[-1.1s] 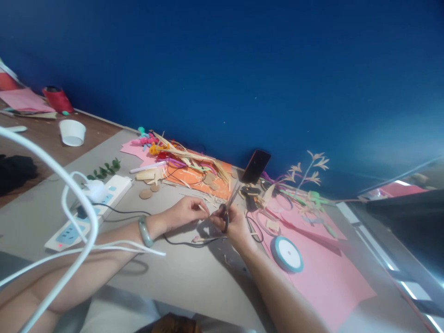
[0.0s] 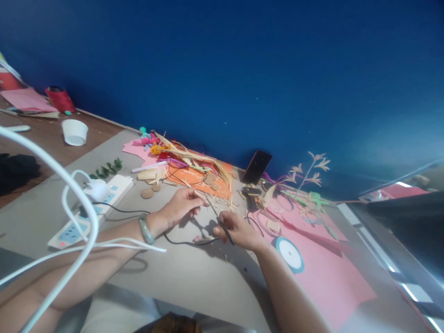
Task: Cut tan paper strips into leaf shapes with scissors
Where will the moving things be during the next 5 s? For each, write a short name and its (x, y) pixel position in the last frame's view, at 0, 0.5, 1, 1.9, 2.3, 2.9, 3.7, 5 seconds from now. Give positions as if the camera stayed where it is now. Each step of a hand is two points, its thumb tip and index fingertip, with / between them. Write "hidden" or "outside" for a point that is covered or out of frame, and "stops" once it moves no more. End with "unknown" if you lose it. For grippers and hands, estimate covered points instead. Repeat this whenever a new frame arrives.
black-handled scissors: (219, 219) (219, 220) (220, 219) (241, 199) (245, 196) (238, 196) (237, 199) (219, 217)
tan paper strip: (204, 198) (205, 199) (205, 199) (177, 191) (167, 189) stops
tan paper strip: hidden hidden hidden hidden hidden (231, 201) (214, 213) (206, 203)
left hand: (205, 201)/(204, 203) (204, 200)/(201, 202) (206, 200)/(202, 203) (173, 188)/(172, 190) (195, 203)/(195, 203) (201, 215)/(201, 218) (212, 217)/(210, 212) (205, 204)/(205, 209)
right hand: (212, 232)/(225, 229) (212, 234)/(225, 229) (214, 229)/(227, 227) (234, 202)/(239, 199) (237, 196)/(242, 196) (229, 197)/(236, 198) (219, 205)/(229, 204) (213, 230)/(228, 226)

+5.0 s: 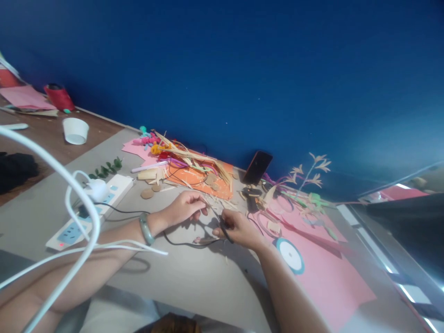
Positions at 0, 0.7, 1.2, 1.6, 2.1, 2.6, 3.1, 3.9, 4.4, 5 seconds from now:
black-handled scissors: (220, 218) (221, 218) (233, 204) (230, 205) (231, 205) (218, 217) (217, 217) (220, 218) (218, 221) (222, 222)
tan paper strip: (207, 203) (208, 203) (210, 217) (210, 217) (209, 213) (205, 197) (205, 197) (207, 198) (209, 207) (211, 212)
left hand: (206, 205)/(206, 210) (209, 204)/(208, 213) (211, 223)/(207, 222) (208, 223)/(208, 220) (209, 210)/(206, 212) (205, 195)/(200, 197) (205, 196)/(199, 198) (204, 195)/(200, 201) (206, 207)/(207, 212) (207, 209)/(207, 215)
right hand: (214, 231)/(229, 227) (216, 227)/(232, 225) (216, 215)/(224, 211) (211, 216)/(221, 210) (212, 213)/(223, 210) (211, 228)/(223, 228) (209, 231)/(222, 229) (212, 227)/(225, 227) (211, 237)/(223, 229) (213, 238)/(228, 229)

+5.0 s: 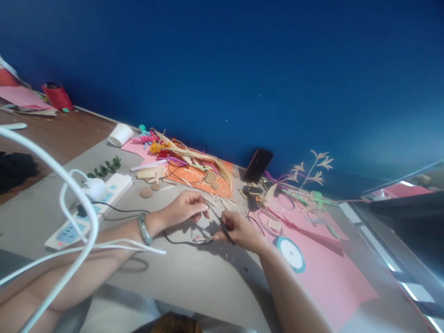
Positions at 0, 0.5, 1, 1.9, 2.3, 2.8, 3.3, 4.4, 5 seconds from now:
black-handled scissors: (221, 221) (222, 221) (234, 207) (232, 205) (221, 218) stops
tan paper strip: (210, 211) (211, 210) (209, 217) (211, 211) (205, 199) stops
left hand: (207, 208)/(206, 213) (209, 207)/(207, 214) (210, 219)/(206, 216) (212, 211)/(209, 213) (204, 202)/(202, 201) (204, 204)/(202, 203) stops
right hand: (212, 237)/(228, 227) (213, 233)/(231, 227) (215, 217)/(224, 209) (214, 214)/(224, 212) (214, 229)/(230, 226) stops

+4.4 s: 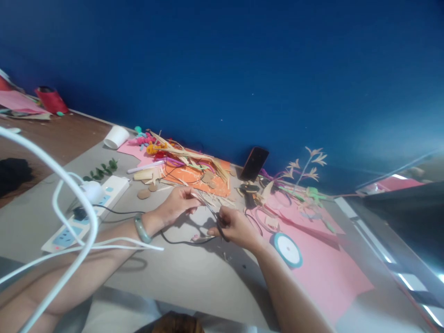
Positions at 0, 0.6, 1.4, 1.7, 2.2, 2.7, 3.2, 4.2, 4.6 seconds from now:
black-handled scissors: (216, 216) (217, 217) (239, 176) (230, 174) (228, 188) (223, 195) (224, 197) (216, 198) (210, 205)
tan paper strip: hidden hidden hidden hidden (207, 198) (207, 203) (206, 209) (204, 196) (201, 192)
left hand: (200, 204)/(200, 202) (203, 204)/(199, 204) (183, 195)/(181, 199) (183, 183)/(182, 174) (200, 205)/(199, 202) (207, 212)/(203, 210) (207, 213)/(204, 218) (201, 197)/(198, 194) (199, 193)/(198, 193)
right hand: (210, 229)/(226, 224) (211, 229)/(228, 224) (237, 184)/(240, 181) (231, 180)/(233, 178) (212, 195)/(222, 195) (207, 201)/(217, 199) (208, 204)/(217, 202) (206, 207)/(215, 209) (199, 214)/(213, 214)

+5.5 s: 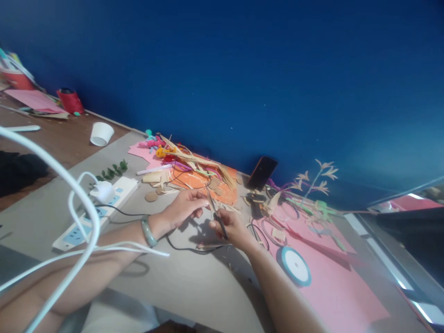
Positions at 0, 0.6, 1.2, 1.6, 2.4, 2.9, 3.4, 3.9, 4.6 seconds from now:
black-handled scissors: (216, 213) (214, 214) (214, 214) (215, 215) (214, 215) (215, 216) (216, 215) (232, 204) (232, 206)
tan paper strip: (210, 202) (209, 204) (208, 206) (208, 206) (208, 209) (208, 208) (208, 209) (212, 211) (215, 214)
left hand: (210, 202)/(207, 203) (207, 201)/(206, 205) (206, 204)/(204, 204) (207, 204)/(206, 206) (206, 205)/(205, 206) (206, 204)/(204, 206) (207, 204)/(205, 206) (214, 208)/(210, 211) (218, 213)/(214, 214)
right hand: (207, 222)/(220, 226) (206, 225)/(220, 226) (206, 225)/(220, 227) (207, 226)/(222, 226) (207, 229)/(220, 226) (207, 228)/(223, 227) (207, 226)/(224, 227) (219, 209)/(219, 216) (219, 215)/(221, 221)

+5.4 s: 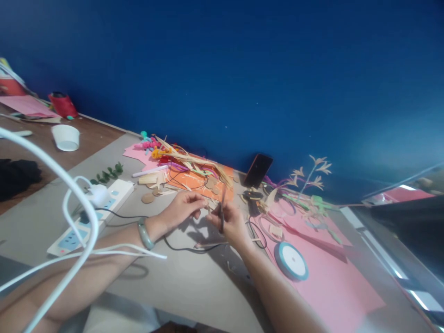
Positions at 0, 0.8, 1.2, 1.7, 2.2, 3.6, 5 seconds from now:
black-handled scissors: (222, 205) (214, 214) (214, 215) (225, 206) (236, 203) (217, 210) (212, 214)
right hand: (207, 215)/(218, 214) (207, 224)/(223, 222) (207, 224)/(224, 222) (208, 221)/(219, 216) (215, 208)/(225, 208) (208, 218)/(218, 219) (202, 223)/(218, 225)

